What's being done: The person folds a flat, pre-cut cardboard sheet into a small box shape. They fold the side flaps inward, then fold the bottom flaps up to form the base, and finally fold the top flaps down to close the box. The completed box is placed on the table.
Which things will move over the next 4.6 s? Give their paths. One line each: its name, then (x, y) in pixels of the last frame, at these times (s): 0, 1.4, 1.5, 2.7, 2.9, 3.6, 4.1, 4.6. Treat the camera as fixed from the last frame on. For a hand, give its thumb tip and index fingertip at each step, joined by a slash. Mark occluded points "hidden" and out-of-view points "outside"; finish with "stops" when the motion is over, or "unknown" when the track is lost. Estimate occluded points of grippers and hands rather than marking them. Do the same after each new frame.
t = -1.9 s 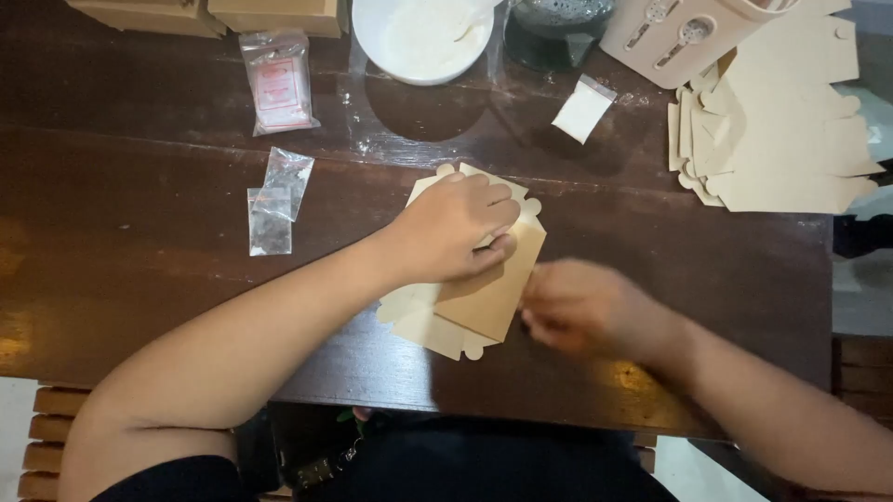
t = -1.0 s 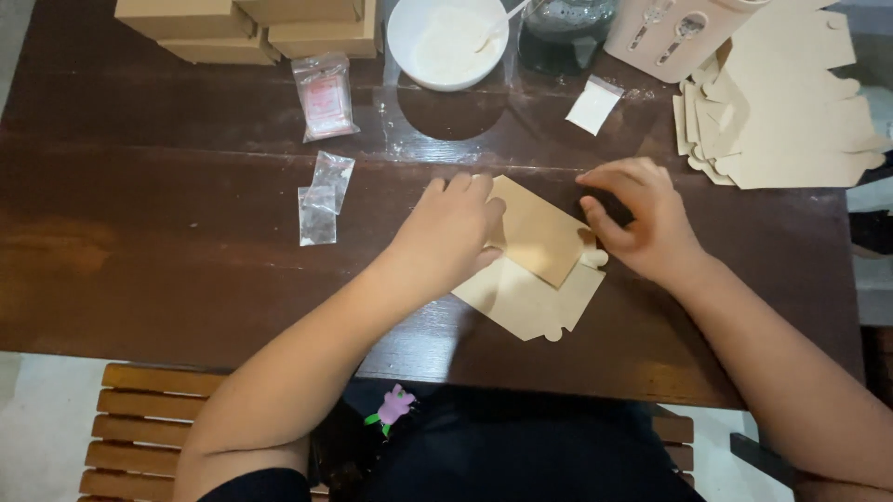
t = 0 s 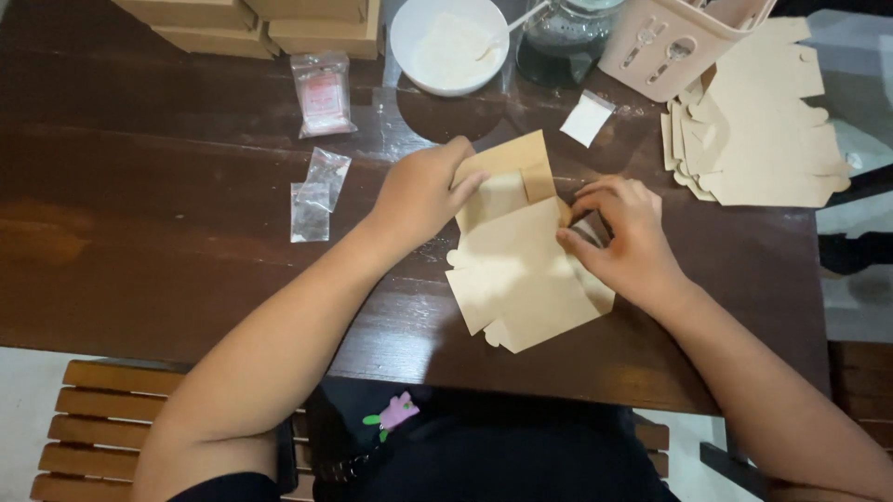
left hand: (481, 174)/(468, 170) (506, 219)/(536, 208) (505, 219)/(535, 207) (514, 225)/(541, 209) (514, 225)/(540, 211) (441, 246)/(491, 219) (478, 237)/(502, 183) (479, 245)/(520, 192)
right hand: (561, 234)/(577, 221) (558, 247)/(553, 206) (558, 247)/(553, 206) (566, 254)/(557, 220) (562, 243)/(553, 212) (565, 246)/(559, 218) (558, 250)/(558, 218) (558, 240)/(555, 208)

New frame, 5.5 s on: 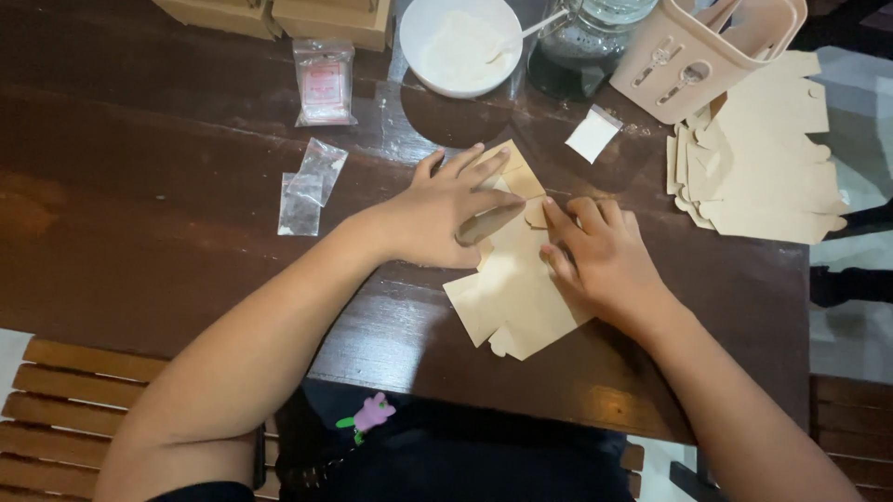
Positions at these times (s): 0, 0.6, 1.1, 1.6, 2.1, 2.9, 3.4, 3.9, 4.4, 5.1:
right hand: (546, 248)/(548, 209) (542, 248)/(551, 209) (545, 270)/(555, 224) (547, 271)/(553, 223) (549, 246)/(547, 203) (539, 252)/(548, 209) (536, 258)/(547, 210) (544, 268)/(551, 225) (585, 210)/(591, 203) (568, 222)/(554, 208)

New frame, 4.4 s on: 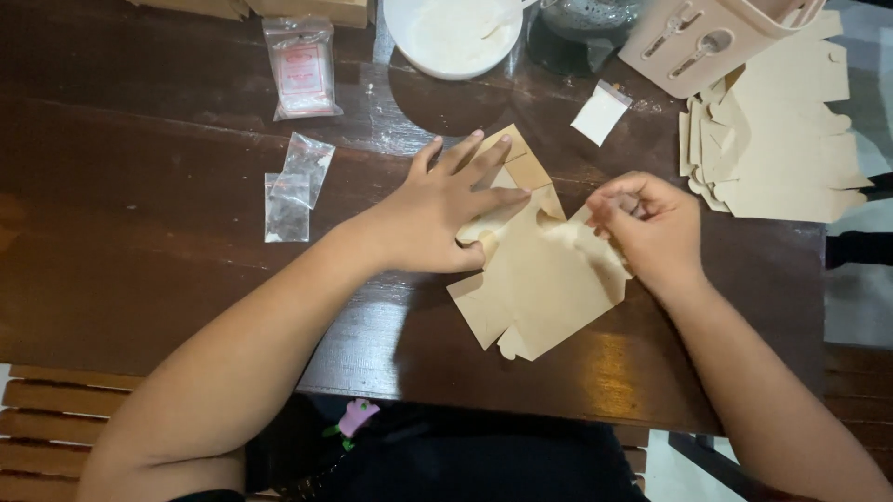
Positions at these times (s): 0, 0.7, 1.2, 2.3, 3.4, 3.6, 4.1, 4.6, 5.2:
left hand: (470, 253)/(527, 200) (467, 254)/(525, 201) (469, 255)/(521, 202) (495, 235)/(507, 179) (477, 183)/(488, 152) (481, 187)/(472, 133) (465, 180)/(454, 157) (459, 187)/(443, 163) (443, 171)/(429, 168)
right hand: (593, 199)/(599, 191) (576, 214)/(561, 199) (572, 208)/(558, 195) (504, 283)/(477, 268) (475, 279)/(459, 250) (470, 295)/(469, 268) (481, 298)/(464, 260) (472, 293)/(469, 266) (604, 186)/(594, 173)

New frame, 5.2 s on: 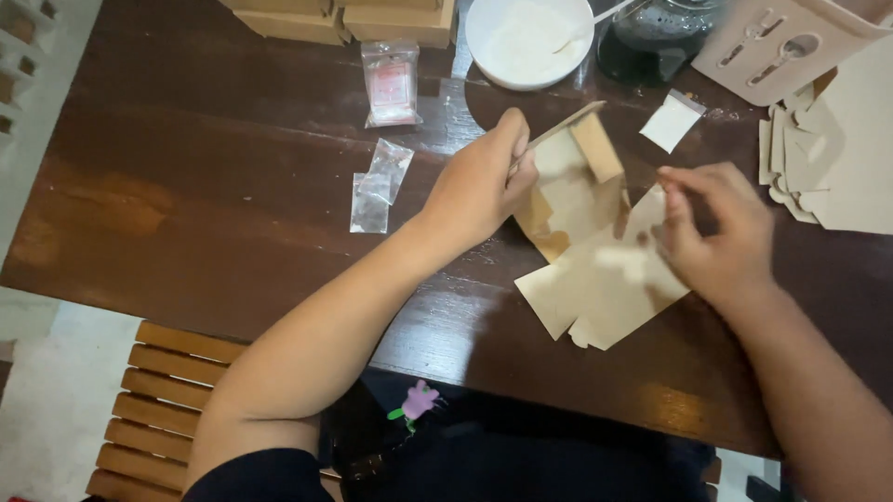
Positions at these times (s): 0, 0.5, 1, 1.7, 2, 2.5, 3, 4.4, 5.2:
pre-cut brown cardboard box sheet: (589, 234) (622, 257) (602, 242) (597, 227) (597, 222) (589, 268) (571, 282) (539, 234) (543, 210)
left hand: (515, 169)/(503, 163) (582, 211)/(561, 201) (571, 211)/(571, 140) (556, 213)/(567, 98) (556, 195)/(579, 130) (544, 221)/(552, 213) (506, 228)/(546, 266) (545, 246)/(536, 229) (558, 192)/(579, 157)
right hand: (674, 188)/(664, 175) (635, 220)/(641, 176) (635, 234)/(652, 186) (628, 228)/(647, 206) (658, 205)/(639, 188) (639, 243)/(640, 226) (620, 273)/(607, 265) (553, 323)/(547, 285) (560, 358)/(535, 274)

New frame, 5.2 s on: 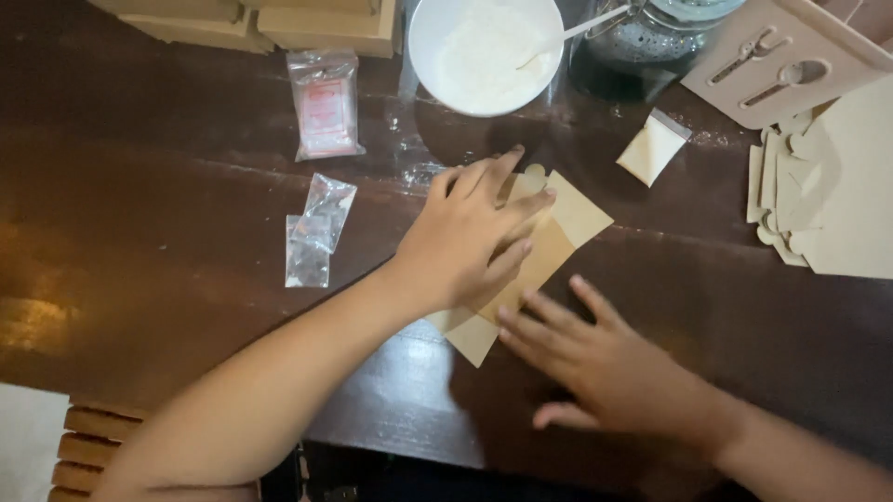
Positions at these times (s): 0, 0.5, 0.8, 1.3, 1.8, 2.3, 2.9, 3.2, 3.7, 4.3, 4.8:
left hand: (527, 239)/(550, 197) (525, 237)/(549, 194) (528, 237)/(549, 192) (527, 238)/(548, 194) (528, 240)/(548, 193) (529, 239)/(546, 191) (526, 242)/(547, 191) (528, 242)/(546, 189) (520, 259)/(545, 195) (527, 263)/(545, 201) (527, 264)/(546, 200)
right hand: (530, 423)/(502, 333) (539, 422)/(511, 324) (551, 391)/(535, 294) (531, 430)/(507, 325) (553, 380)/(535, 281) (573, 345)/(559, 261) (566, 350)/(559, 263) (580, 311)/(560, 253) (570, 315)/(566, 237) (540, 419)/(516, 316) (541, 416)/(519, 310)

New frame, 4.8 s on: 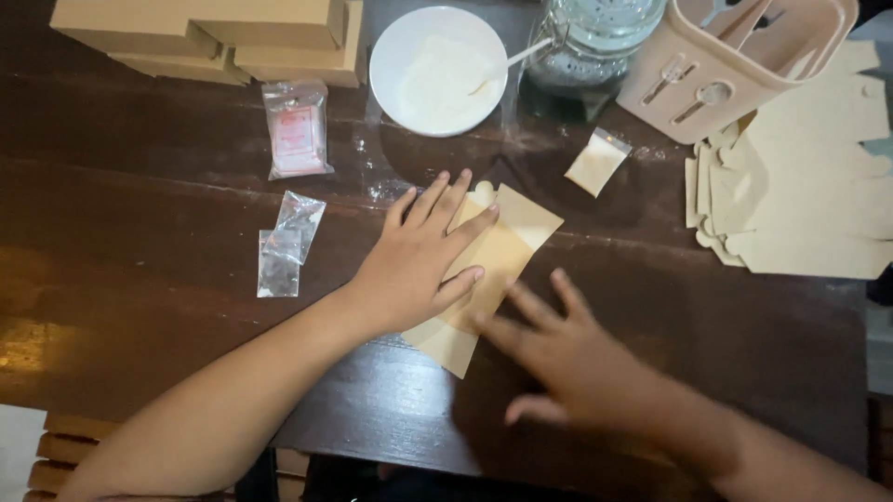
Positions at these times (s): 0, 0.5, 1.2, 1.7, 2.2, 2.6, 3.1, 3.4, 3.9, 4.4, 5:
left hand: (482, 272)/(497, 212) (484, 272)/(495, 209) (482, 297)/(504, 241) stops
right hand: (502, 419)/(476, 316) (506, 395)/(478, 320) (533, 338)/(523, 247) (523, 388)/(500, 289) (515, 417)/(484, 326) (524, 397)/(494, 322) (526, 358)/(501, 301) (523, 373)/(497, 313) (519, 389)/(495, 325) (517, 363)/(500, 313) (533, 327)/(511, 275)

